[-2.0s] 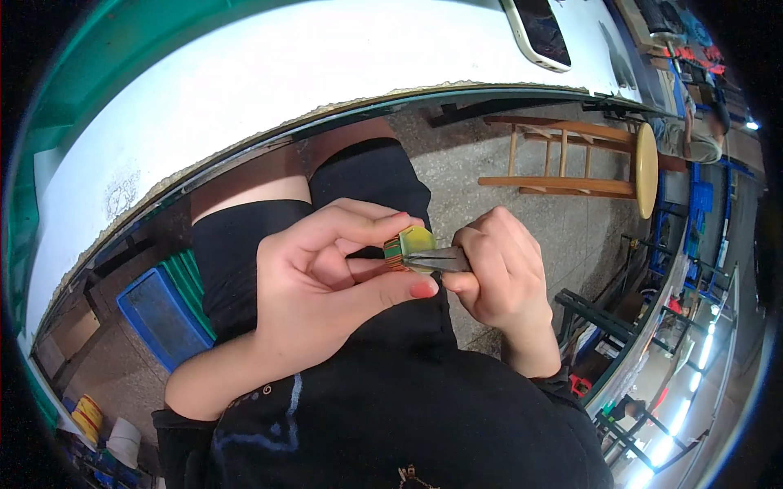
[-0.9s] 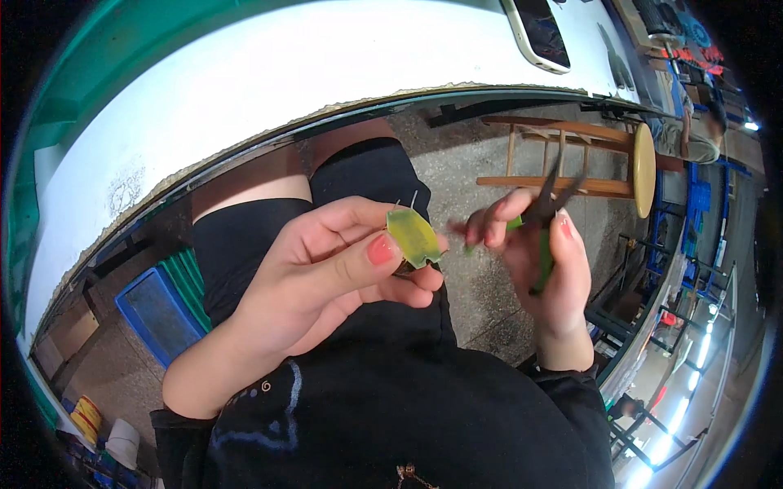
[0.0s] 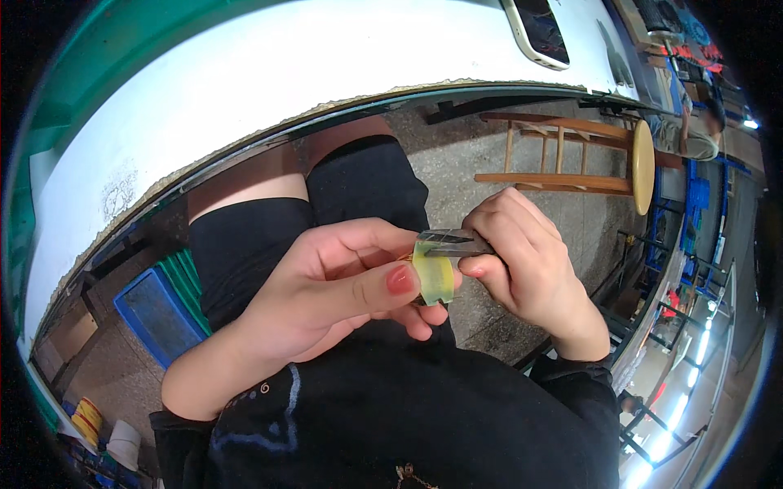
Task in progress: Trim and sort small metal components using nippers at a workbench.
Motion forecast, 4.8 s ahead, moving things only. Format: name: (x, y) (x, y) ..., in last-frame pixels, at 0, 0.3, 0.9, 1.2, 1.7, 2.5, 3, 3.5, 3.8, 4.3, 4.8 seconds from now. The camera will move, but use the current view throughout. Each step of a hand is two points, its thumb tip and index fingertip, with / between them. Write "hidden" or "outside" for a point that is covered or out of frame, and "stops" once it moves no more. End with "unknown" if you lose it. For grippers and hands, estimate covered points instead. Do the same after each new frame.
green-handled pliers: (472, 243) (473, 246) (472, 247) (471, 243) (466, 231) (470, 227) (456, 231) (486, 224) (459, 237) (504, 233) (465, 278)
copper coil with yellow base: (431, 274) (430, 277) (429, 274) (429, 272) (416, 254) (407, 246) (407, 256) (408, 255) (409, 254) (410, 254) (412, 262)
right hand: (448, 265)/(467, 229) (448, 267)/(467, 231) (448, 266)/(474, 235) (445, 261)/(477, 236) (437, 248)/(473, 231) (445, 240)/(469, 225) (427, 245)/(461, 224) (442, 242)/(468, 221) (428, 252)/(458, 227) (465, 251)/(476, 234) (435, 297)/(459, 258)

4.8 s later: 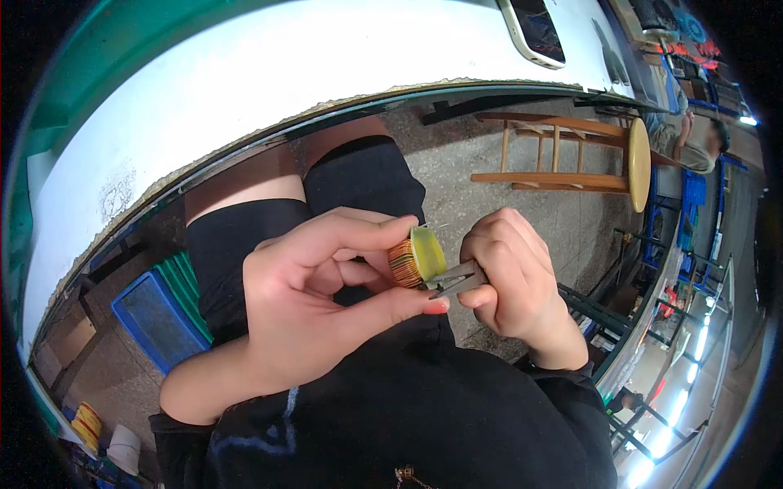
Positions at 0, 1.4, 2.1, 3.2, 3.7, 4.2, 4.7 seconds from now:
green-handled pliers: (470, 275) (476, 220) (532, 154) (446, 159) (451, 168) (461, 175) (494, 194)
copper coil with yellow base: (418, 259) (443, 243) hidden hidden (165, 31) (303, 180) (306, 217)
copper coil with yellow base: hidden hidden hidden outside outside (404, 117) (394, 194)
left hand: (409, 308)/(408, 222) (432, 276)/(430, 233) unknown
right hand: (441, 294)/(463, 255) (457, 229)/(476, 219) (539, 160)/(494, 179) (452, 172)/(446, 178) (453, 185)/(442, 197) (461, 193)/(444, 201) (486, 219)/(471, 230)

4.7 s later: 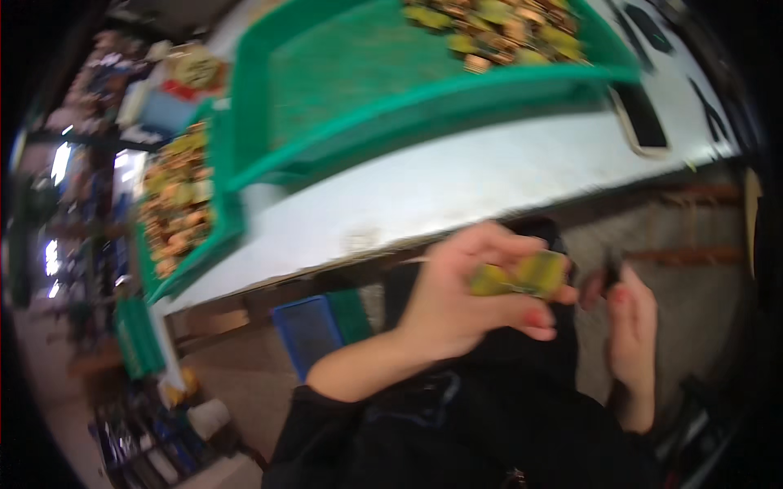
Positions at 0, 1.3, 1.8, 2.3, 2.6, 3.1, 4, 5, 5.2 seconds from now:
green-handled pliers: (613, 276) (596, 310) (594, 308) (591, 306) (590, 304) (592, 300) (597, 299) (581, 301) (582, 298)
copper coil with yellow base: (489, 281) (503, 315) (505, 317) (502, 314) (501, 314) (505, 309) (515, 292) (518, 307) (514, 308)
copper coil with yellow base: (541, 274) (561, 318) (563, 319) (559, 314) (558, 314) (559, 307) (561, 296) (561, 305) (557, 301)
left hand: (532, 326)/(536, 241) (546, 362)/(550, 305) (554, 352)/(558, 308) (549, 348)/(552, 305) (551, 343)/(553, 304) (551, 341)/(552, 297) (536, 292)/(562, 267) (556, 336)/(560, 285) (555, 330)/(552, 282)
right hand: (604, 296)/(595, 305) (584, 324)/(600, 313) unknown

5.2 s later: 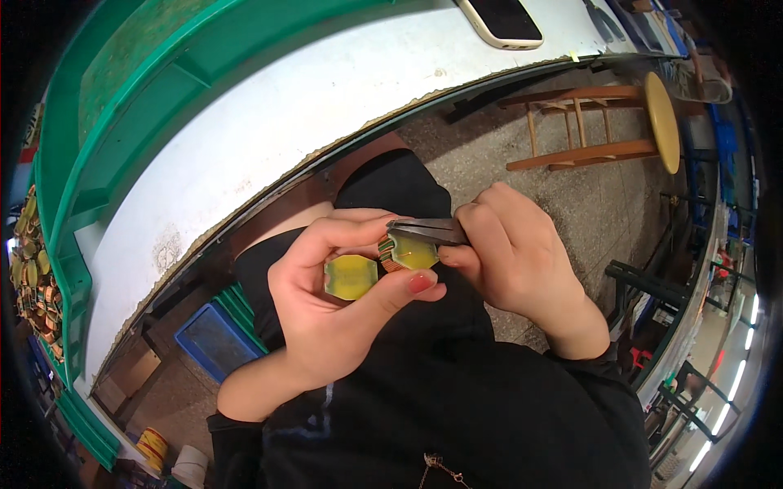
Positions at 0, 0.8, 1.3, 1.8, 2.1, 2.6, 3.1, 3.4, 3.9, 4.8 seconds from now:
green-handled pliers: (450, 231) (476, 255) (472, 261) (464, 268) (463, 264) (487, 235) (473, 246) (474, 248) (475, 238) (507, 212)
copper coil with yellow base: (350, 276) (357, 269) (354, 275) (355, 282) (358, 276) (365, 303) (375, 312) (375, 315) (364, 288) (376, 278)
copper coil with yellow base: (410, 249) (414, 245) (413, 251) (416, 259) (417, 256) (422, 264) (429, 267) (428, 271) (428, 258) (439, 240)
left hand: (421, 286)/(392, 226) (421, 277)/(394, 213) (424, 290)/(393, 233) (425, 304)/(407, 250) (425, 298)/(409, 248) (402, 269)/(434, 243) (398, 260)/(444, 263) (395, 261)/(444, 269) (436, 303)/(424, 235) (443, 278)/(424, 221)
right hand: (440, 244)/(463, 228) (465, 266)/(477, 250) (453, 277)/(471, 253) (442, 283)/(472, 257) (439, 282)/(475, 265) (488, 252)/(493, 248) (463, 262)/(475, 249) (461, 264)/(477, 250) (461, 255)/(480, 244) (467, 240)/(478, 232)

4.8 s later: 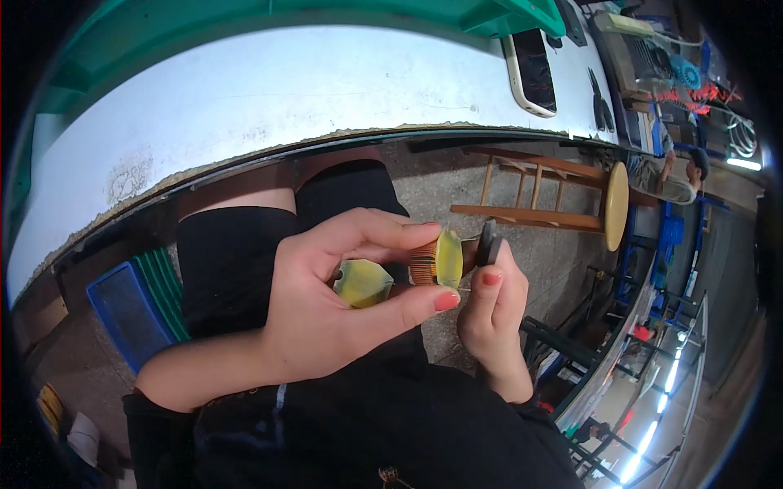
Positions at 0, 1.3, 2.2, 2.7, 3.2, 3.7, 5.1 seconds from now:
green-handled pliers: (488, 251) (471, 262) (474, 297) (472, 309) (500, 327) (482, 327) (473, 155)
copper coil with yellow base: (362, 284) (366, 291) (368, 289) (366, 295) (367, 317) (372, 316) hidden
copper coil with yellow base: (438, 260) (442, 276) (438, 275) (438, 283) (450, 306) (452, 306) hidden
left hand: (431, 298)/(429, 239) (430, 320)/(437, 259) (426, 319)/(425, 255) (426, 328)/(424, 276) (437, 343)/(439, 299) (438, 342)/(437, 307) unknown
right hand: (447, 267)/(453, 262) (449, 268)/(463, 261) (460, 308)/(460, 284) (441, 320)/(459, 295) (464, 335)/(465, 296) (460, 335)/(464, 301) (478, 163)/(446, 184)

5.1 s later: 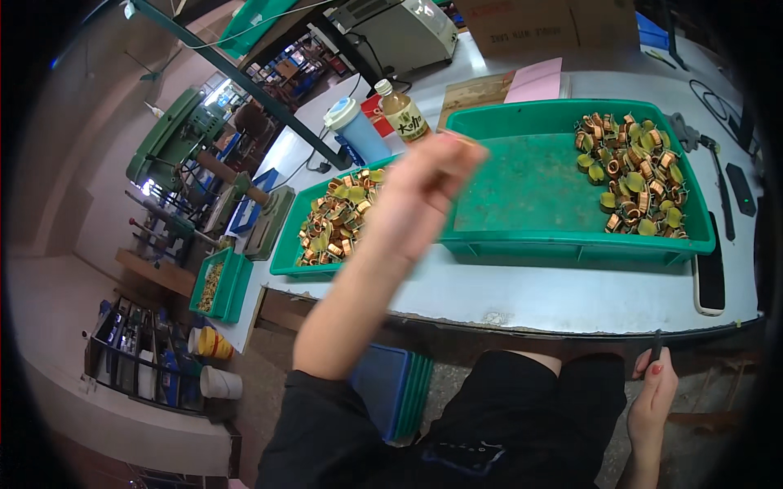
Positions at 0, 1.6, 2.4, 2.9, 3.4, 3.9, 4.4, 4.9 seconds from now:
green-handled pliers: (656, 352) (625, 371) (609, 374) (598, 376) (589, 382) (619, 398) (601, 403) (629, 413)
copper coil with yellow base: hidden hidden hidden hidden hidden (573, 148) (542, 158) (574, 362)
left hand: (445, 143)/(460, 140) (357, 163)/(351, 166) (415, 266)/(411, 254) (388, 269)/(380, 257) (443, 255)/(439, 250) (576, 175)/(570, 146) (549, 168)/(543, 157) (557, 380)/(572, 340)
right hand: (656, 357)/(639, 371) (624, 381)/(622, 384) unknown

